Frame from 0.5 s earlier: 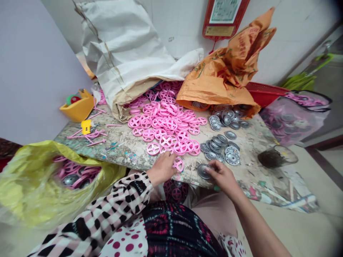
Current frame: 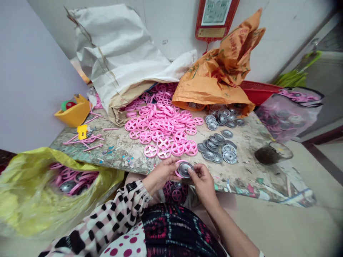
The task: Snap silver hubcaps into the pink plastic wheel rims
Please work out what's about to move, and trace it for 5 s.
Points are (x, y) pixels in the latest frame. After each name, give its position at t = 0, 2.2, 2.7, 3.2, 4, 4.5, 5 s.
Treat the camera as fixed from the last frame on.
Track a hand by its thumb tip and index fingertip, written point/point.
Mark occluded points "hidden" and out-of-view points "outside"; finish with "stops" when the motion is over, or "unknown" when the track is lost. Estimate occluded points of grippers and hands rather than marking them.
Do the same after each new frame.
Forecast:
pink plastic wheel rim: hidden hidden hidden hidden (171, 139) (182, 159) (182, 172)
silver hubcap: hidden hidden hidden hidden (205, 141) (183, 161) (181, 174)

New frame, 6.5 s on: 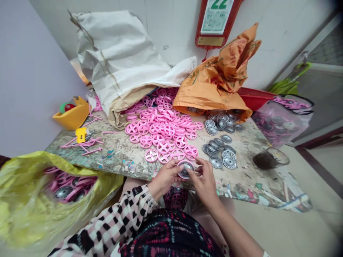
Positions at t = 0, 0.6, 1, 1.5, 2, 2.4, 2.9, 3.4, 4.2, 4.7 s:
pink plastic wheel rim: (185, 169) (184, 185) hidden hidden hidden hidden hidden hidden hidden hidden
silver hubcap: (185, 171) (184, 187) hidden hidden hidden hidden hidden hidden hidden hidden
pink plastic wheel rim: (178, 155) (178, 155) (179, 155) (182, 158) (189, 173) (189, 178) hidden hidden hidden hidden
silver hubcap: (216, 163) (216, 163) (216, 163) (215, 163) (191, 174) (190, 180) hidden hidden hidden hidden
pink plastic wheel rim: (165, 157) (165, 157) (165, 157) (165, 157) (165, 157) (165, 157) (167, 157) (177, 166) (184, 171) (184, 178)
silver hubcap: (229, 161) (229, 161) (229, 161) (229, 161) (229, 161) (229, 161) (229, 161) (232, 162) (185, 173) (184, 179)
left hand: (187, 166)/(185, 165) (182, 169)/(183, 167) (177, 161)/(178, 161) (179, 163)/(179, 164) (190, 170)/(187, 167) (191, 174)/(186, 173) (164, 163)/(165, 161) (174, 169)/(175, 162) (186, 169)/(183, 166) (186, 173)/(183, 170)
right hand: (190, 168)/(192, 160) (191, 180)/(190, 172) (210, 171)/(210, 166) (214, 163)/(217, 157) (194, 170)/(195, 168) (191, 174)/(191, 172) (190, 190)/(184, 183) (230, 162)/(236, 158) (188, 172)/(189, 165) (186, 179)/(185, 174)

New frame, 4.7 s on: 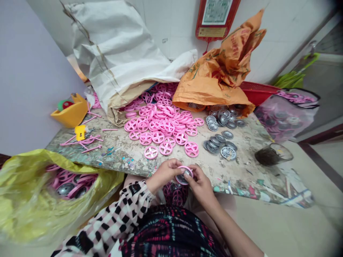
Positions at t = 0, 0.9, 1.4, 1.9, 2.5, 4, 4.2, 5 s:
pink plastic wheel rim: (166, 148) (171, 154) (171, 157) (173, 164) (194, 167) hidden hidden hidden
silver hubcap: (228, 153) (225, 154) (219, 166) (220, 168) (189, 171) hidden hidden hidden
pink plastic wheel rim: (151, 152) (151, 152) (151, 152) (151, 152) (151, 152) (153, 151) (153, 151) (183, 168)
silver hubcap: hidden hidden (228, 154) (228, 154) (228, 154) (228, 154) (227, 153) (183, 169)
left hand: (186, 169)/(182, 166) (173, 160)/(173, 149) (174, 163)/(169, 151) (171, 165)/(173, 155) (193, 169)/(188, 164) (155, 158)/(153, 150) (154, 156)/(154, 152) (184, 165)/(179, 165)
right hand: (186, 176)/(185, 171) (222, 156)/(227, 152) (227, 162)/(229, 158) (218, 170)/(222, 163) (194, 170)/(197, 169) (230, 155)/(235, 154) (225, 153)/(234, 154) (188, 168)/(191, 162)

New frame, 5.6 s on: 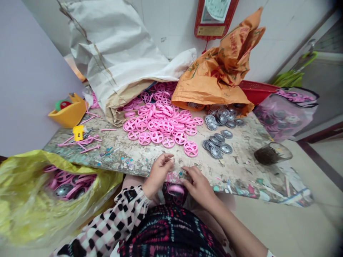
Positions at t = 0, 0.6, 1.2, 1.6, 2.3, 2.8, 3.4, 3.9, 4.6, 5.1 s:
pink plastic wheel rim: (191, 148) (182, 159) (184, 161) (187, 164) (184, 170) (184, 168) hidden hidden hidden hidden
silver hubcap: (216, 152) (216, 152) (216, 156) (189, 164) (184, 171) (184, 168) hidden hidden hidden hidden
pink plastic wheel rim: hidden (186, 151) (187, 152) (187, 152) (187, 152) (187, 152) (186, 153) (178, 158) (181, 166) (184, 163)
silver hubcap: hidden hidden hidden hidden hidden hidden hidden (216, 142) (207, 148) (203, 154)
left hand: (176, 161)/(174, 157) (174, 167)/(180, 164) (179, 168)/(180, 169) (184, 160)/(181, 160) (188, 168)/(183, 167) (187, 170)/(184, 162) (177, 164)/(175, 158) (173, 164)/(178, 156) (179, 172)/(179, 160) (185, 164)/(180, 161)
right hand: (183, 176)/(181, 167) (188, 162)/(185, 160) (216, 153)/(219, 150) (195, 163)/(196, 163) (187, 166)/(187, 165) (188, 171)/(190, 170) (187, 161)/(185, 159) (214, 146)/(215, 141) (208, 149)/(208, 143) (207, 152)/(211, 153)

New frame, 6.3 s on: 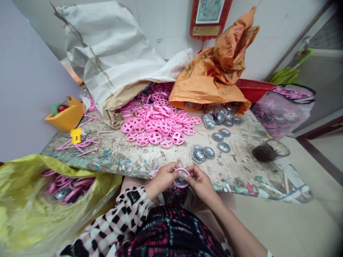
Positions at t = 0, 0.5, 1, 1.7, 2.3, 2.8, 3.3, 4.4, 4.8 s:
pink plastic wheel rim: (181, 177) (181, 193) hidden hidden hidden hidden hidden hidden hidden
silver hubcap: (181, 178) (180, 194) hidden hidden hidden hidden hidden hidden hidden
pink plastic wheel rim: (166, 141) (166, 141) (166, 145) (183, 163) (184, 169) (177, 200) hidden hidden hidden
silver hubcap: (208, 152) (208, 152) (208, 152) (184, 165) (184, 171) hidden hidden hidden hidden
pink plastic wheel rim: (178, 138) (178, 138) (178, 138) (178, 138) (178, 138) (178, 138) (180, 137) (180, 167) (187, 171)
silver hubcap: hidden hidden hidden hidden (201, 154) (201, 154) (201, 156) (181, 167) (187, 171)
left hand: (182, 173)/(181, 171) (167, 151)/(167, 144) (166, 149)/(166, 150) (183, 161)/(181, 159) (185, 167)/(181, 166) (174, 150)/(172, 147) (179, 139)/(176, 141) (183, 168)/(179, 161) (189, 171)/(183, 164)
right hand: (184, 175)/(185, 175) (185, 192)/(182, 190) (212, 159)/(207, 150) (189, 164)/(188, 158) (185, 169)/(187, 164) (194, 168)/(195, 160) (199, 158)/(201, 151) (179, 175)/(182, 156) (188, 168)/(189, 167)

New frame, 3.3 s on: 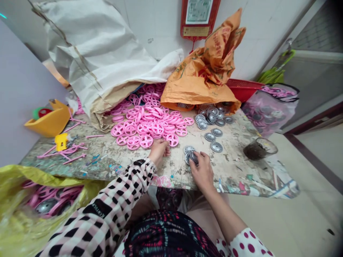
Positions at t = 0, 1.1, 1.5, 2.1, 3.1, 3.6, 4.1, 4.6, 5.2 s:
pink plastic wheel rim: (171, 140) (172, 171) (178, 175) (178, 181) hidden hidden hidden hidden hidden
silver hubcap: (193, 158) (172, 171) (178, 176) (178, 183) hidden hidden hidden hidden hidden
pink plastic wheel rim: (146, 141) (146, 141) (146, 141) (146, 141) (148, 142) (173, 165) (179, 172) (178, 182) hidden
silver hubcap: hidden (189, 162) (189, 162) (189, 162) (189, 161) (187, 161) (179, 174) (178, 183) hidden
left hand: (171, 141)/(168, 143) (175, 172)/(171, 165) (180, 176)/(175, 167) (181, 178)/(178, 175) (148, 145)/(146, 136) (172, 163)/(169, 160) (180, 171)/(176, 167) (178, 174)/(174, 171) (132, 146)/(133, 144)
right hand: (192, 160)/(194, 153) (171, 180)/(174, 160) (179, 173)/(181, 171) (180, 177)/(180, 175) (187, 167)/(189, 158) (195, 161)/(191, 154) (184, 170)/(182, 162) (181, 178)/(179, 176) (188, 170)/(185, 166)

